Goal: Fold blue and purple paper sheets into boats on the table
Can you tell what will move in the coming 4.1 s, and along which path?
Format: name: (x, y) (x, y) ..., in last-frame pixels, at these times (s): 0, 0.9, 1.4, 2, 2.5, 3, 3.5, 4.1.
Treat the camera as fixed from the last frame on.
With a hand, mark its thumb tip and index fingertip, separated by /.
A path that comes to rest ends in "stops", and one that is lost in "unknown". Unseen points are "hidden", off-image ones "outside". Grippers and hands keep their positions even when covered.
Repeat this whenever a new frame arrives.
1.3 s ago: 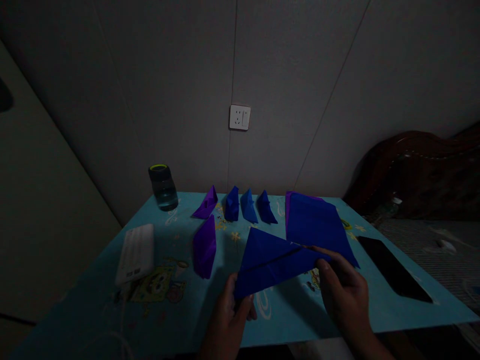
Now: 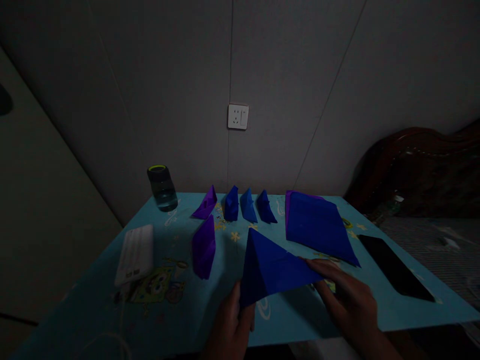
blue folded paper boat: (270, 268) (244, 263) (256, 265) (268, 272) (276, 286) (269, 271) (266, 306) (262, 304)
right hand: (315, 276)/(305, 264) (267, 312)/(254, 292) (277, 281)/(273, 268) (282, 264)/(271, 269) (292, 256)/(281, 272) (279, 272)/(274, 276) (291, 307)/(272, 292) (286, 307)/(269, 296)

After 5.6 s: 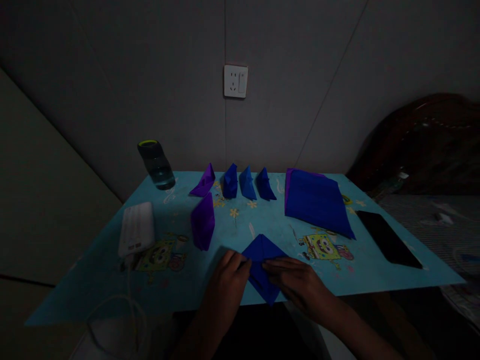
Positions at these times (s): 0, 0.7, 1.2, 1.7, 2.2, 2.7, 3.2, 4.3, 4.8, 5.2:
blue folded paper boat: (263, 266) (266, 274) (270, 272) (263, 267) (263, 262) (261, 250) (262, 248) (258, 237) (258, 246) (252, 241)
left hand: (242, 269)/(255, 264) (260, 305)/(256, 273) (247, 263)/(247, 251) (245, 274)/(256, 266) (251, 282)/(255, 267) (246, 258)/(251, 245) (255, 265)/(258, 252) (253, 247)/(258, 241) (256, 254)/(259, 239) (250, 252)/(250, 237)
right hand: (276, 285)/(264, 287) (285, 302)/(275, 295) (275, 244)/(269, 244) (276, 268)/(268, 265) (286, 276)/(277, 267) (277, 249)/(272, 247) (275, 246)/(271, 251) (259, 242)/(265, 218) (263, 245)/(262, 224) (255, 259)/(256, 231)

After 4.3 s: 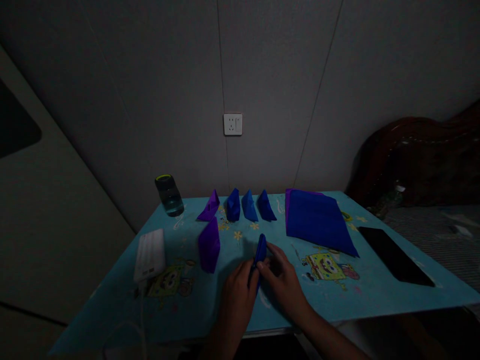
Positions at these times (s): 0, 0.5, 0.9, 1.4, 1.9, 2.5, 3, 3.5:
blue folded paper boat: (259, 257) (259, 267) (254, 261) (258, 269) (261, 271) (256, 261) stops
left hand: (255, 267)/(261, 262) (258, 275)/(261, 259) (253, 273)/(253, 259) (255, 276)/(250, 266) (256, 277)/(253, 266) (255, 274)/(247, 263) (257, 274)/(252, 263) (256, 274)/(252, 264)
right hand: (260, 262)/(264, 238) (264, 264)/(262, 244) (257, 279)/(256, 251) (375, 247)/(395, 238) (376, 245)/(388, 235) (260, 288)/(260, 255) (262, 273)/(263, 247) (263, 274)/(263, 246)

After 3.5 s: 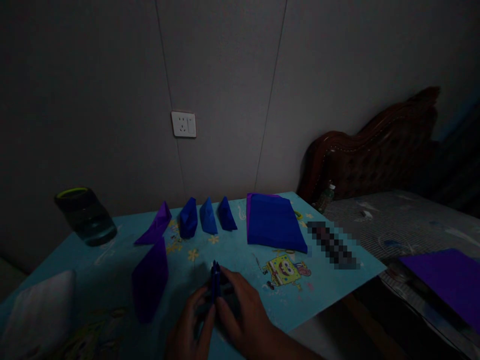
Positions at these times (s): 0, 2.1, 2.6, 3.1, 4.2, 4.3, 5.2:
blue folded paper boat: (215, 284) (225, 325) (223, 326) (223, 318) (209, 315) (207, 318) (190, 342)
right hand: (219, 302)/(218, 268) (213, 320)/(215, 311) (219, 296)/(221, 304) (243, 266)/(240, 282) (226, 319)/(219, 310) (223, 319)/(218, 313) (199, 329)/(202, 343)

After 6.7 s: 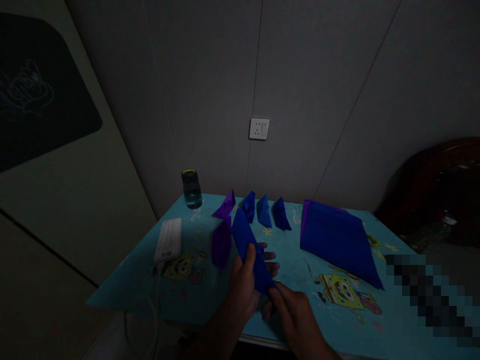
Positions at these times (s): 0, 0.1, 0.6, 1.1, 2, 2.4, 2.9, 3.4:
blue folded paper boat: (252, 254) (255, 253) (261, 275) (264, 277) (249, 254) (246, 246) stops
left hand: (254, 241)/(261, 246) (255, 243)/(256, 241) (256, 265)/(256, 256) (256, 266)/(255, 259) (251, 284)/(244, 259) (247, 286)/(249, 265) (247, 286)/(251, 270) (247, 289)/(251, 276)
right hand: (269, 286)/(262, 310) (269, 288)/(262, 303) (265, 277)/(260, 273) (268, 278)/(257, 266) (256, 275)/(251, 293) (247, 277)/(242, 278) (254, 292)/(249, 272) (340, 269)/(335, 254)

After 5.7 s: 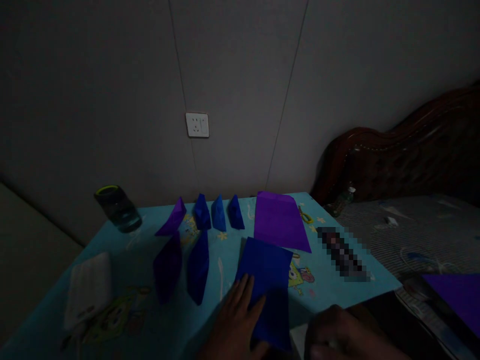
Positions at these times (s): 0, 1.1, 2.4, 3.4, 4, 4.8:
blue paper sheet: (265, 285) (258, 296) (261, 291) (273, 294) (265, 298) (254, 300)
left hand: (258, 345)/(268, 299) (253, 300)/(257, 286) (255, 322)/(260, 297) (279, 319)/(276, 298) (261, 302)/(265, 282) (241, 303)/(234, 279)
right hand: (300, 323)/(298, 327) (269, 268)/(269, 251) (285, 333)/(264, 316) (296, 264)/(290, 261) (276, 282)/(267, 270) (271, 300)/(258, 284)

